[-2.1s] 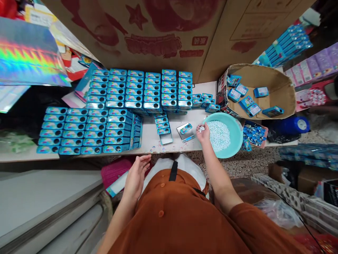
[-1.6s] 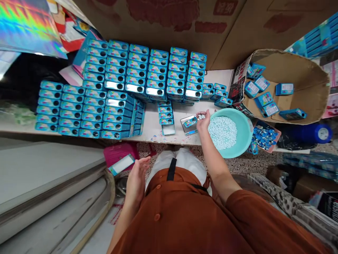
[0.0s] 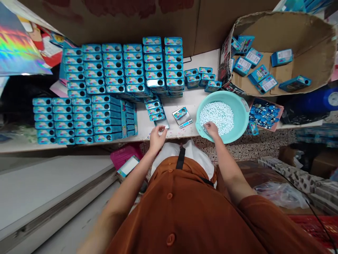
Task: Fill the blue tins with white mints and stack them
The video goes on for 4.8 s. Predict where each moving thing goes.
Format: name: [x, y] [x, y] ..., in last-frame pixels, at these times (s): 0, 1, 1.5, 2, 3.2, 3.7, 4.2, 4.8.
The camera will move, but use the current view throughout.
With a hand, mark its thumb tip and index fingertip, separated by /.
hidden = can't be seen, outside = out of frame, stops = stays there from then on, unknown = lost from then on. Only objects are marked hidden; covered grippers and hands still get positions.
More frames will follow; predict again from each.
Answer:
blue mint tin: [181, 114] [181, 113] [181, 112] [182, 111] [189, 113] [181, 113] stops
left hand: [166, 129]/[166, 128] [179, 115]/[179, 112] [179, 114]/[181, 113] [187, 111]/[182, 100] [192, 117]/[188, 110] [183, 117]/[178, 112] [180, 126]/[174, 115] [178, 125]/[171, 114]

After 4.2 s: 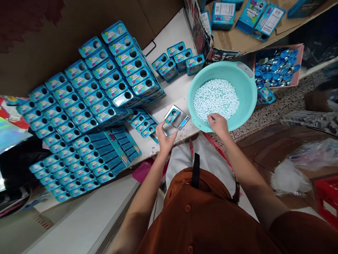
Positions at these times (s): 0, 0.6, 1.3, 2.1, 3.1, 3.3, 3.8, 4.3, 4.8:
blue mint tin: [172, 116] [172, 116] [173, 124] [155, 134] hidden hidden [154, 133] stops
blue mint tin: [168, 70] [168, 70] [168, 70] [168, 70] [171, 75] [171, 76] [175, 117] [171, 116] [171, 116]
left hand: [177, 131]/[165, 122] [174, 131]/[161, 123] [174, 129]/[171, 121] [155, 139]/[149, 132] [173, 79]/[177, 74] [176, 78]/[180, 76] [176, 122]/[174, 119] [174, 121]/[168, 115] [178, 138]/[162, 131]

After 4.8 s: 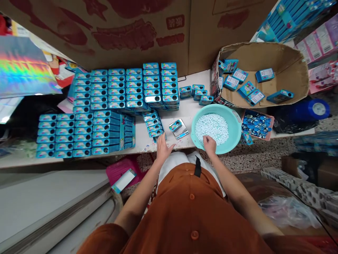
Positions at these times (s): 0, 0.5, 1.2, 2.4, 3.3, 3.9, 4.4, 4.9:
handful of white mints: hidden hidden [200, 136] [199, 125] [178, 118] [178, 118] hidden hidden
left hand: [174, 143]/[165, 132] [175, 145]/[166, 135] [175, 146]/[165, 137] [170, 152]/[166, 146] [161, 153]/[159, 149] [160, 154]/[158, 151] [160, 153]/[158, 149] [171, 131]/[170, 129]
right hand: [205, 137]/[203, 139] [205, 137]/[203, 141] [197, 135]/[199, 136] [201, 117]/[200, 122] [184, 107]/[179, 115] [185, 108]/[178, 115] [212, 121]/[207, 127] [211, 131]/[209, 135]

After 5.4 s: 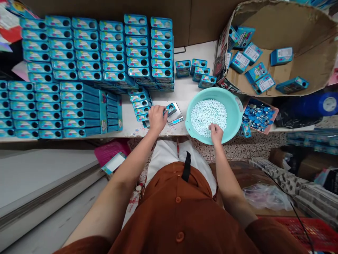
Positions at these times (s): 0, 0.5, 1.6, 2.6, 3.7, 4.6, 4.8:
blue mint tin: [170, 109] [175, 108] [169, 110] [181, 112] [170, 108] stops
left hand: [167, 112]/[166, 110] [184, 107]/[181, 100] [170, 115]/[164, 105] [184, 116]/[179, 107] [171, 117]/[164, 105] [165, 121]/[159, 111] [171, 115]/[166, 104]

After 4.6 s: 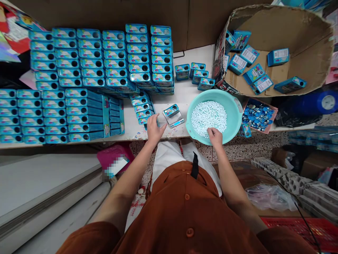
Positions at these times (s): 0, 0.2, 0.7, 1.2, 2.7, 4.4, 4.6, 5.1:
blue mint tin: [144, 121] [144, 121] [144, 121] [144, 121] [144, 121] [124, 128] [118, 128] [120, 125]
blue mint tin: [172, 111] [171, 111] [171, 118] [144, 134] [148, 128] [123, 134] [117, 134] [120, 132]
display tray with blue tins: [143, 109] [143, 109] [143, 109] [143, 109] [143, 109] [122, 119] [118, 119] [120, 115]
left hand: [167, 124]/[160, 114] [172, 118]/[167, 107] [171, 123]/[168, 115] [146, 137]/[143, 130] [145, 133]/[147, 125] [123, 128]/[131, 129] [121, 130]/[126, 130] [135, 147]/[140, 147]
right hand: [209, 129]/[208, 134] [209, 130]/[208, 135] [199, 124]/[198, 124] [181, 125]/[181, 128] [160, 130]/[161, 129] [124, 107]/[130, 110] [121, 108]/[124, 112] [156, 118]/[157, 121]

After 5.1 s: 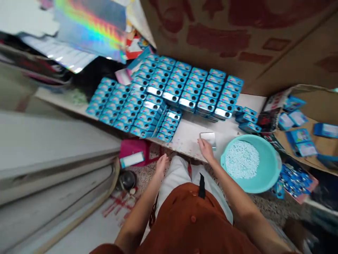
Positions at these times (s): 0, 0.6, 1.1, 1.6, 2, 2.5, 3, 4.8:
empty blue and white display tray: [132, 159] [132, 159] [127, 160] [162, 166] [188, 142] [192, 146] stops
blue mint tin with label: hidden hidden hidden hidden [273, 117] [273, 117] [276, 117] [232, 154]
left hand: [165, 154]/[167, 156] [143, 162]/[141, 162] [141, 154]/[140, 156] [158, 189]/[161, 185] [189, 161]/[191, 159] [241, 128]/[248, 118] [283, 125]/[289, 118] [243, 157]/[242, 156]
right hand: [198, 140]/[195, 141] [187, 162]/[189, 163] [178, 168]/[178, 169] [204, 169]/[202, 168] [247, 172]/[241, 170] [245, 178]/[239, 174] [246, 160]/[245, 156] [225, 161]/[225, 159]

